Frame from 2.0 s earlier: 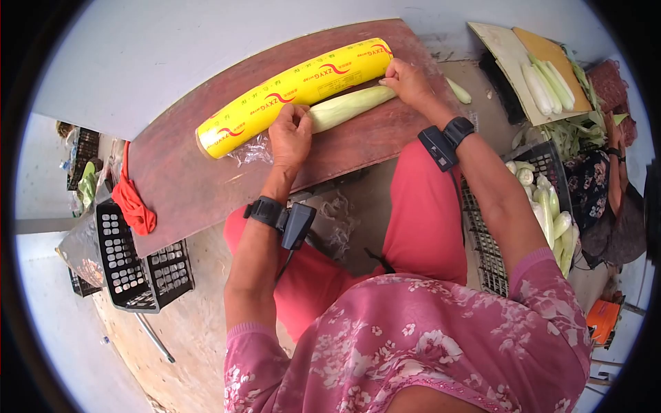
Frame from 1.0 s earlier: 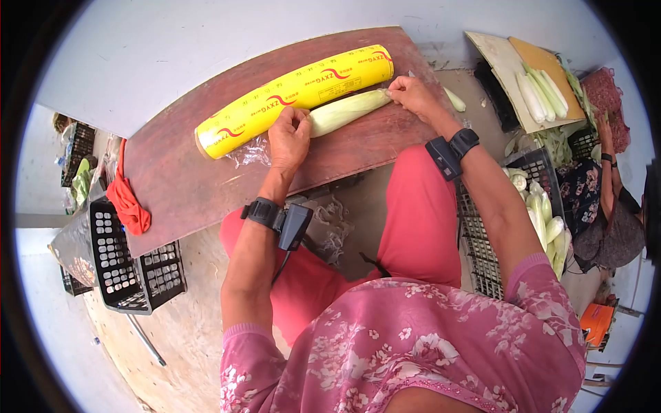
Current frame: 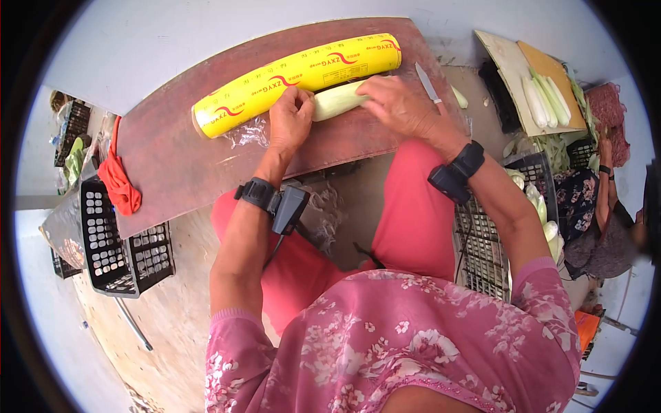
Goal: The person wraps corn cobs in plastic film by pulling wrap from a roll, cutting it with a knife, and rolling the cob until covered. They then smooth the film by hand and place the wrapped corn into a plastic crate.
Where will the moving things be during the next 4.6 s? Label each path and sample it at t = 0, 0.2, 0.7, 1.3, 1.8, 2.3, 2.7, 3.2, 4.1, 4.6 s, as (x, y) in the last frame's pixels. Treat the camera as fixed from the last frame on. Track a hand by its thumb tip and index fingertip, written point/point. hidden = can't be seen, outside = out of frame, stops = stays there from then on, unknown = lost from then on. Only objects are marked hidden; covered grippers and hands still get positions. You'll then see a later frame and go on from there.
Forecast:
pale green corn cob: (352, 97) (352, 96) (349, 93) (348, 93) (347, 93) (350, 93) (351, 95) (353, 93) (348, 91) (354, 120)
clear plastic film sheet: (297, 113) (293, 117) (286, 114) (272, 115) (268, 116) (267, 121) (258, 127) stops
left hand: (310, 98)/(306, 102) (312, 97)/(307, 102) (308, 92)/(304, 98) (270, 113)/(269, 114) (268, 132)/(263, 124) (265, 136)/(264, 133) (262, 151)/(264, 141) (330, 116)/(326, 90) (332, 113)/(316, 90) (332, 139)/(320, 119)
right hand: (369, 101)/(364, 88) (356, 123)/(338, 95) (345, 111)/(331, 83) (344, 109)/(335, 88) (342, 111)/(333, 86) (343, 109)/(336, 89) (345, 109)/(337, 89) (344, 109)/(336, 90) (363, 102)/(355, 78) (371, 131)/(362, 104)

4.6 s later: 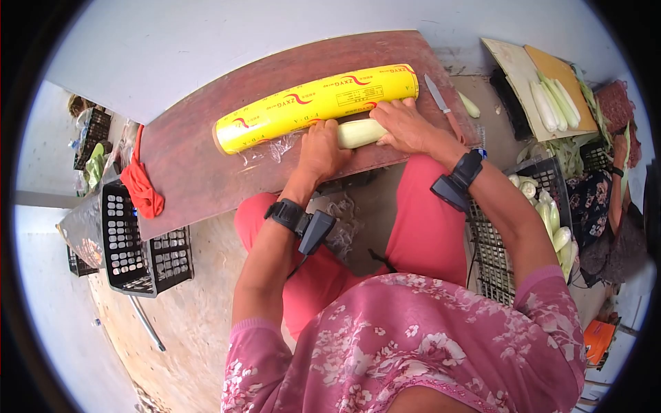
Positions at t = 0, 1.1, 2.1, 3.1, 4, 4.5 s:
yellow roll of plastic film: (316, 102) (313, 97) (309, 89) (306, 95) stops
pale green corn cob: (367, 131) (359, 134) (359, 134) (365, 131) (357, 122) (357, 122)
clear plastic film sheet: (277, 148) (277, 148) (277, 148) (277, 148) (271, 133) (272, 128)
left hand: (346, 150)/(335, 131) (347, 155)/(338, 131) (349, 156)/(339, 135) (347, 153)/(337, 132) (281, 140)/(275, 132) (277, 143)/(279, 142)
right hand: (383, 141)/(373, 116) (332, 111)/(311, 73) (330, 88)/(321, 64) (337, 115)/(330, 97) (333, 93)/(330, 74) (333, 92)/(330, 72)

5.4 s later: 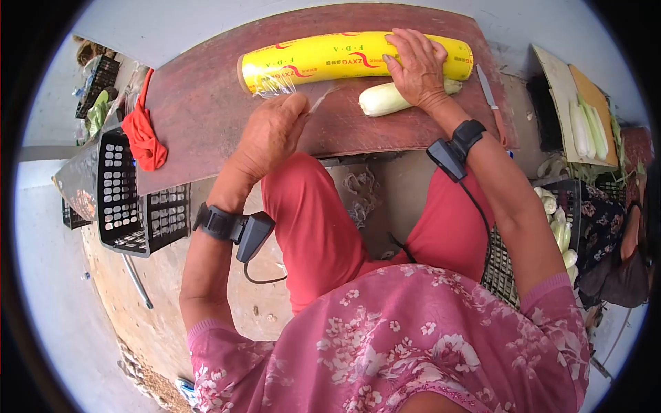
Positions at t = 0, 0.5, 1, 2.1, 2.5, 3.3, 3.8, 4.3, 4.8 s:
clear plastic film sheet: (294, 94) (294, 109) (293, 120) (300, 124) (292, 132) (279, 129) (274, 123) (271, 128) (281, 138)
left hand: (302, 118)/(302, 112) (293, 140)/(293, 137) (306, 160)/(306, 151) (309, 167)/(312, 146) (309, 165)/(314, 149) (260, 122)/(261, 112) (259, 101)/(262, 104) (261, 138)/(263, 142) (258, 143)/(261, 144)
right hand: (387, 58)/(389, 38) (387, 58)/(389, 37) (387, 60)/(390, 38) (387, 67)/(390, 45) (330, 138)/(328, 128) (324, 143)/(321, 144) (324, 143)/(321, 145) (325, 143)/(322, 144) (345, 134)/(345, 133)

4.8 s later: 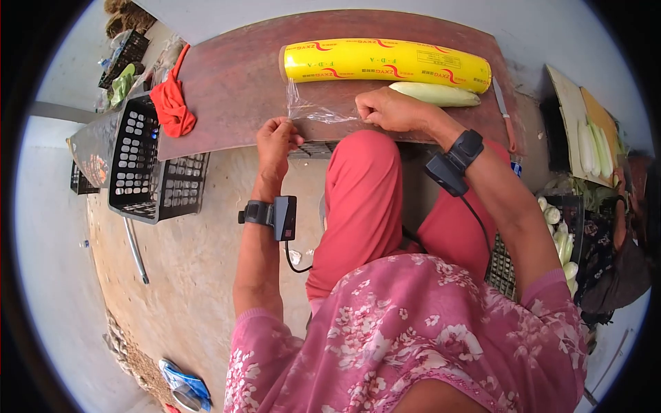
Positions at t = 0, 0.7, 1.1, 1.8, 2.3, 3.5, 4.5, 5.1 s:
clear plastic film sheet: (322, 104) (326, 109) (328, 108) (330, 112) (331, 112) (345, 111) (335, 112) (340, 116)
left hand: (289, 120)/(291, 122) (289, 126)/(290, 127) (285, 129)/(286, 130) (278, 139)/(277, 138) (275, 142)/(276, 141) (313, 112)/(315, 114) (288, 143)/(288, 147) (279, 153)/(275, 155)
right hand: (372, 120)/(372, 119) (360, 136)/(360, 132) (371, 141)/(371, 136) (376, 151)/(377, 151) (381, 154)/(377, 154) (381, 152)/(380, 152) (380, 152)/(381, 152) (381, 161)/(386, 161)

